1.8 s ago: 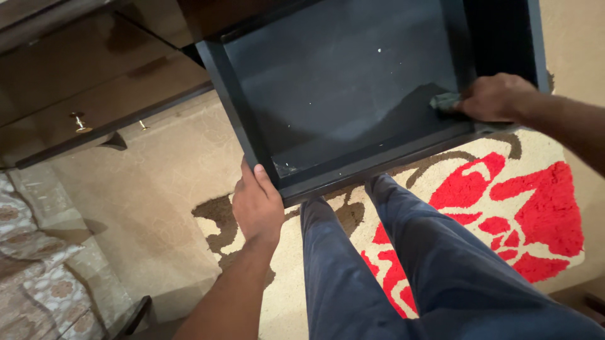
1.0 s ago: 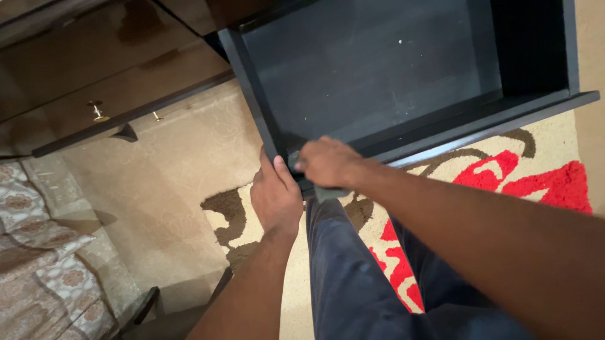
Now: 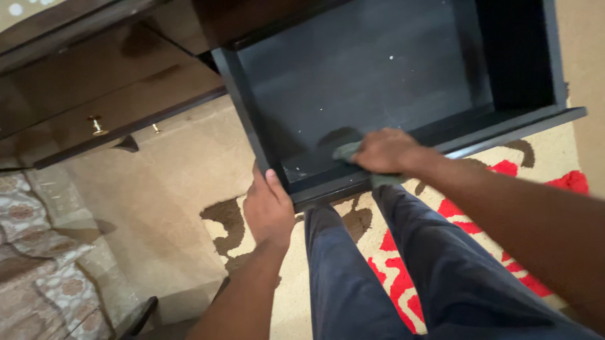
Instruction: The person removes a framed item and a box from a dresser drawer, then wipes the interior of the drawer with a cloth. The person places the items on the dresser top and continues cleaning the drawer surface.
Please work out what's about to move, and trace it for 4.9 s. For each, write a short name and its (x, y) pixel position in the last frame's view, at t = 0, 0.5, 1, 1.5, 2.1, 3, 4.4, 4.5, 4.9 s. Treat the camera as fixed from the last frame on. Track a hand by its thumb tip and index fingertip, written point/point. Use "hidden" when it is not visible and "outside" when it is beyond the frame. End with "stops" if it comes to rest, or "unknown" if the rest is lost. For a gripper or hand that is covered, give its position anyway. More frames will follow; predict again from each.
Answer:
grey-green cleaning cloth: (350, 153) (296, 172) (466, 109) (394, 138) (301, 173) (369, 143) (462, 113) (461, 114) (348, 156)
right hand: (353, 157)/(365, 157) (299, 166)/(305, 164) (474, 112)/(478, 106) (401, 141)/(410, 139) (309, 166)/(315, 167) (373, 144)/(388, 149) (478, 110)/(474, 109) (475, 111)/(474, 110) (361, 157)/(365, 159)

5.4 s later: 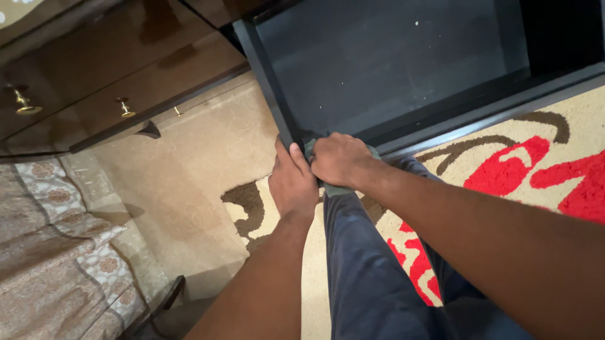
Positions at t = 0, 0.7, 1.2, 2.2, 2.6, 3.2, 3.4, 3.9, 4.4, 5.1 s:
grey-green cleaning cloth: (311, 151) (493, 84) (465, 93) (382, 125) (498, 78) (354, 134) (308, 149) (344, 139) (492, 79) (347, 136)
right hand: (317, 160)/(322, 158) (511, 81)/(510, 80) (481, 88)/(490, 92) (394, 130)/(396, 129) (517, 76)/(517, 76) (367, 137)/(372, 141) (316, 159)/(322, 159) (354, 143)/(357, 144) (511, 76)/(506, 80) (357, 137)/(364, 140)

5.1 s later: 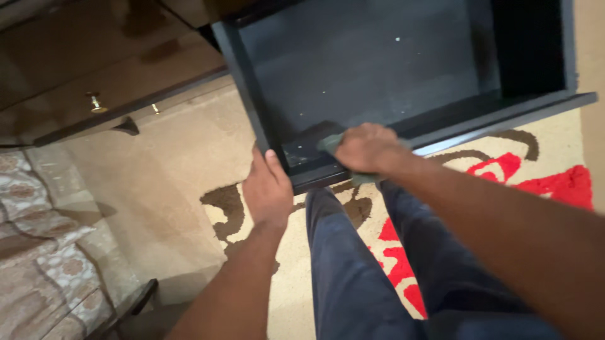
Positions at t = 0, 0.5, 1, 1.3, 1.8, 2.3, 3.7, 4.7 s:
grey-green cleaning cloth: (331, 145) (297, 157) (459, 103) (470, 99) (348, 140) (290, 158) (308, 154) (472, 98)
right hand: (340, 147)/(347, 150) (302, 163)/(312, 162) (471, 103)/(470, 103) (484, 99)/(481, 98) (361, 144)/(363, 147) (294, 169)/(303, 169) (318, 162)/(323, 165) (484, 102)/(487, 113)

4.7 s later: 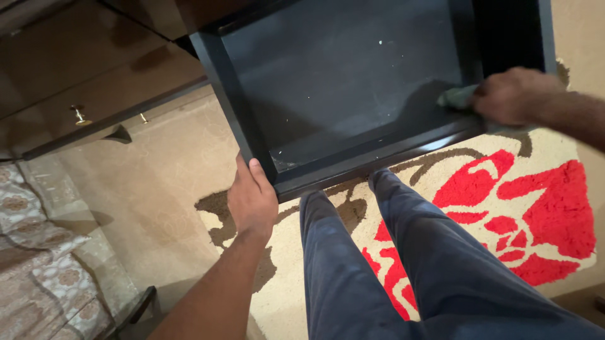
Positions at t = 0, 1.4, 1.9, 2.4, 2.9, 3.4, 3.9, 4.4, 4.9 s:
grey-green cleaning cloth: (460, 98) (296, 158) (461, 98) (408, 115) (296, 201) (353, 137) (458, 97) (319, 149) (281, 164)
right hand: (472, 102)/(476, 113) (307, 169)/(316, 166) (474, 99)/(476, 98) (416, 116)/(430, 122) (278, 174)/(283, 176) (366, 141)/(367, 139) (480, 98)/(480, 96) (332, 156)/(331, 157) (289, 170)/(298, 173)

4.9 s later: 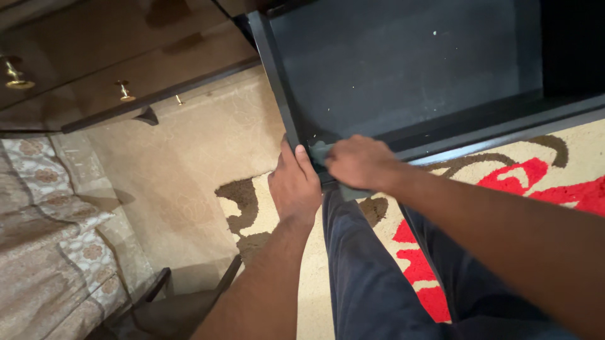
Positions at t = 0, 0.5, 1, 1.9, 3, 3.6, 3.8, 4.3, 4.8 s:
grey-green cleaning cloth: (321, 154) (510, 96) (423, 124) (384, 135) (340, 145) (368, 138) (447, 117) (503, 98) (340, 189)
left hand: (298, 147)/(286, 132) (297, 148)/(287, 132) (297, 147)/(288, 133) (297, 148)/(285, 136) (297, 150)/(286, 136) (296, 149)/(280, 131) (300, 149)/(274, 119) (314, 148)/(294, 109) (313, 150)/(300, 109)
right hand: (331, 161)/(337, 165) (528, 98)/(529, 100) (442, 127)/(443, 134) (399, 141)/(396, 139) (349, 157)/(356, 160) (382, 151)/(385, 151) (465, 127)/(466, 126) (518, 104)/(521, 106) (320, 160)/(325, 162)

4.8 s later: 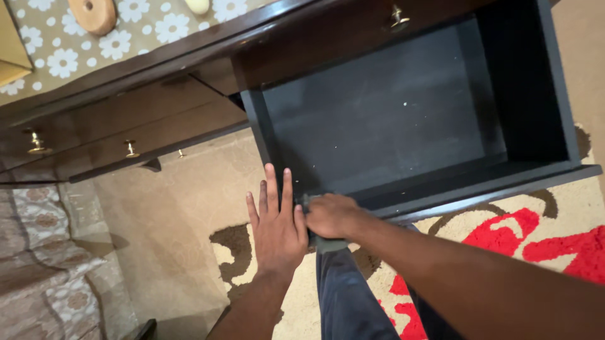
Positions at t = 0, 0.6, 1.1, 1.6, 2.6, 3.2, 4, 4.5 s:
grey-green cleaning cloth: (327, 243) (385, 185) (479, 158) (326, 200) (483, 156) (390, 182) (373, 188) (480, 158)
right hand: (307, 215)/(313, 215) (403, 197)/(399, 194) (497, 164)/(494, 165) (336, 207)/(341, 210) (497, 162)/(497, 164) (398, 192)/(406, 198) (377, 194)/(387, 195) (488, 163)/(493, 164)

